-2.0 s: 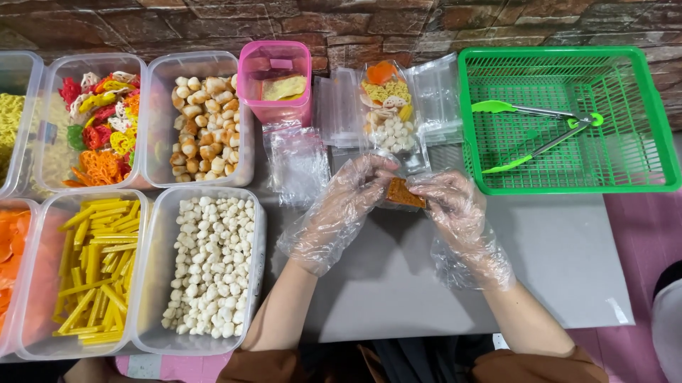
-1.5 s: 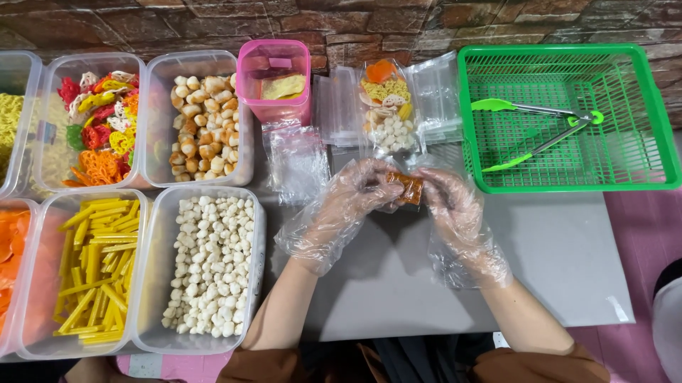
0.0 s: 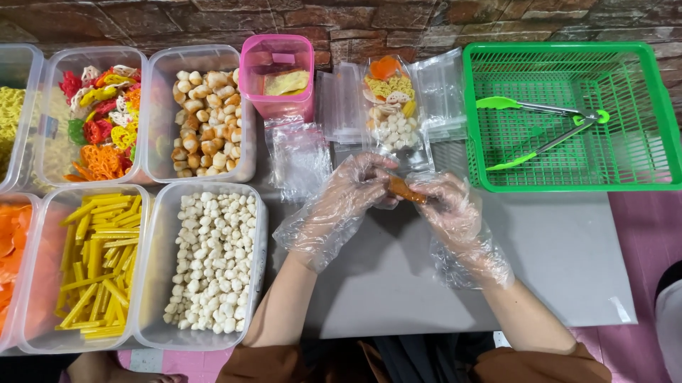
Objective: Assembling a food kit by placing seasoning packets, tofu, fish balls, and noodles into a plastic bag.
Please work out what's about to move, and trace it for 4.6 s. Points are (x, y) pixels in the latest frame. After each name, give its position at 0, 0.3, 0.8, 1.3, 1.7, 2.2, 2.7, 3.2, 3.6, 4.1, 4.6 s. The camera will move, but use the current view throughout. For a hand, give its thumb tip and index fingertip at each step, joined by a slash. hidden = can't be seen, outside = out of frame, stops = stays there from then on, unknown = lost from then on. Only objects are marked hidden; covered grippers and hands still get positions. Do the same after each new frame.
red-brown seasoning packet: (405, 190) (402, 197) (392, 209) (402, 195) (418, 180) (416, 159) (409, 150) (402, 148) (405, 150) (406, 154) (400, 151)
clear bag of food ingredients: (393, 113) (393, 113) (393, 113) (397, 116) (406, 116) (414, 117) (405, 118) (397, 117) (396, 119) (392, 124) (385, 121)
left hand: (395, 187)/(398, 166) (402, 179)/(394, 165) (404, 187)/(392, 178) (369, 158)/(363, 165) (390, 170)/(392, 179) (407, 174)/(409, 182) (408, 179)/(409, 183) (408, 172)/(410, 186) (410, 174)/(412, 188) (416, 165)/(419, 186) (407, 172)/(413, 183)
right hand: (412, 200)/(415, 185) (417, 200)/(408, 202) (407, 203)/(405, 186) (409, 197)/(409, 183) (429, 177)/(433, 167) (429, 176)/(437, 157) (419, 163)/(424, 155) (413, 155)/(420, 148) (416, 176)/(424, 151) (399, 167)/(409, 160) (408, 175)/(416, 156)

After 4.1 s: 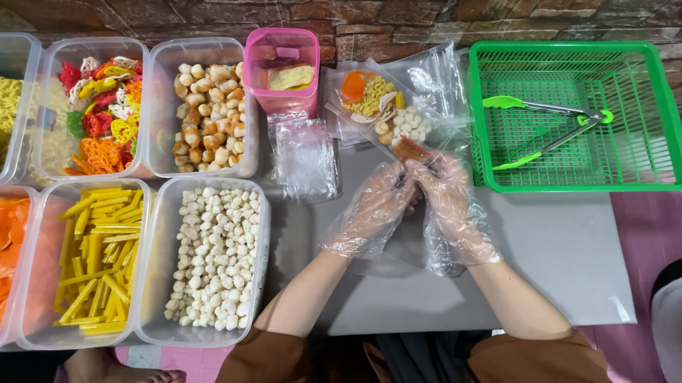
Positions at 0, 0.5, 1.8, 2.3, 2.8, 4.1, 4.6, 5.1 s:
pale yellow seasoning packet: (290, 78) (290, 78) (290, 78) (281, 77) (277, 45) (419, 144) (417, 136) (426, 132)
clear bag of food ingredients: (396, 120) (390, 116) (386, 96) stops
left hand: (421, 162)/(423, 183) (411, 169)/(416, 179) (275, 95)/(273, 72) (279, 104)/(273, 75) (267, 95)/(260, 75) (402, 142)/(418, 138) (419, 131)/(414, 117) (410, 132)/(402, 81)
right hand: (402, 163)/(412, 157) (411, 171)/(419, 152) (329, 115)/(312, 95) (288, 75)/(292, 67) (293, 37)/(292, 43) (417, 136)/(415, 104) (437, 129)/(432, 106) (428, 130)/(429, 111)

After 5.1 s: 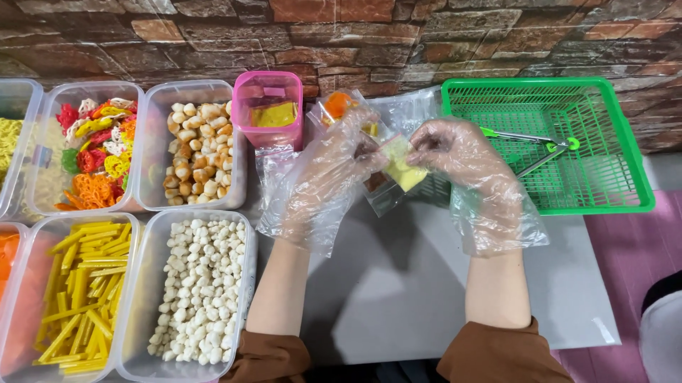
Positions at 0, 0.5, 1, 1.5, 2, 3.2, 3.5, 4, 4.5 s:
pale yellow seasoning packet: (402, 165) (396, 140) (399, 136) (403, 143) (393, 165) (378, 151) (379, 158) (378, 165) (382, 150)
left hand: (386, 166)/(377, 119) (388, 145)/(365, 108) (394, 152)/(385, 105) (388, 153)/(401, 108) (382, 143)/(381, 102) (361, 131)/(362, 123) (369, 137)/(370, 130) (376, 142)/(369, 140) (371, 148)/(368, 135)
right hand: (406, 162)/(405, 144) (413, 154)/(416, 124) (406, 165)/(404, 130) (407, 170)/(407, 128) (386, 156)/(387, 135) (389, 175)/(391, 160) (392, 161)/(390, 145) (386, 142)/(384, 134) (399, 128)/(396, 120)

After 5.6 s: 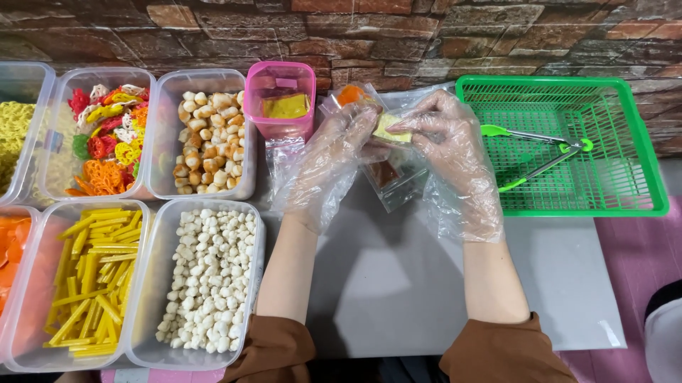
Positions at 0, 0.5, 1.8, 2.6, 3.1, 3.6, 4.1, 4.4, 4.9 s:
pale yellow seasoning packet: (392, 129) (392, 127) (407, 153) (404, 123) (402, 129) (392, 133) (399, 140) (407, 133) (399, 144)
left hand: (375, 114)/(379, 110) (375, 104)/(379, 102) (406, 140)/(398, 112) (392, 125)/(385, 114) (383, 117)/(377, 107) (382, 136)/(373, 98) (403, 136)/(394, 124) (410, 129)/(403, 115) (405, 137)/(404, 121)
right hand: (406, 134)/(395, 127) (407, 134)/(393, 128) (393, 136)/(396, 123) (403, 139)/(409, 104) (410, 134)/(399, 122) (404, 129)/(402, 108) (408, 130)/(407, 118) stops

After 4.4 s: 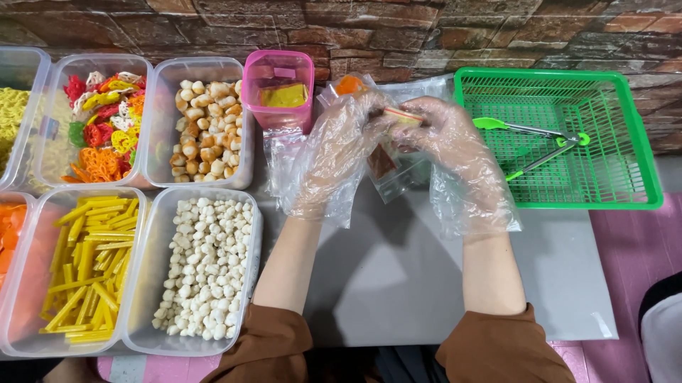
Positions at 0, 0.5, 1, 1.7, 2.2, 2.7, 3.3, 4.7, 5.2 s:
pale yellow seasoning packet: (404, 123) (396, 135) (431, 132) (402, 152) (400, 156) (408, 168) (407, 203) (406, 166) (406, 173)
left hand: (407, 119)/(400, 105) (403, 127)/(401, 112) (380, 121)/(382, 113) (401, 144)/(396, 108) (402, 146)/(400, 124) (411, 148)/(405, 140) (366, 139)/(355, 127) (350, 138)/(340, 128) (359, 147)/(344, 120)
right hand: (395, 134)/(399, 106) (401, 123)/(402, 108) (442, 124)/(445, 120) (406, 137)/(407, 132) (402, 142)/(400, 132) (419, 160)/(416, 147) (417, 197)/(416, 189) (419, 167)/(418, 154) (413, 175)/(417, 156)

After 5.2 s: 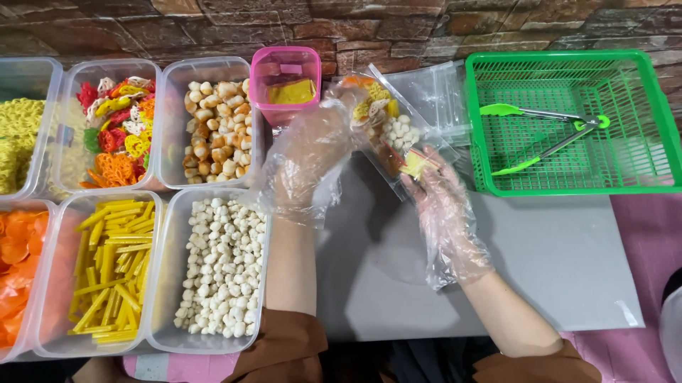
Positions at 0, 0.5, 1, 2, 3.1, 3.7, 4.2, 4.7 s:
red-brown seasoning packet: (392, 161) (390, 206) (377, 196) (393, 199) (406, 203) (393, 196) stops
pale yellow seasoning packet: (416, 165) (419, 195) (407, 189) (413, 181) (409, 186) (398, 177) (398, 171) (401, 177)
clear bag of food ingredients: (389, 128) (372, 182) (366, 172) (377, 175) (386, 183) (378, 173) stops
left hand: (367, 140)/(351, 113) (370, 126)/(387, 108) (380, 140)/(396, 138) (401, 151)/(394, 149) (413, 152)/(407, 152) (400, 149)/(392, 146) stops
right hand: (423, 166)/(426, 147) (433, 191)/(428, 170) (418, 195)/(408, 165) (420, 187)/(420, 166) (419, 184)/(421, 176) (434, 174)/(422, 164) (444, 175)/(427, 161) (414, 190)/(421, 167)

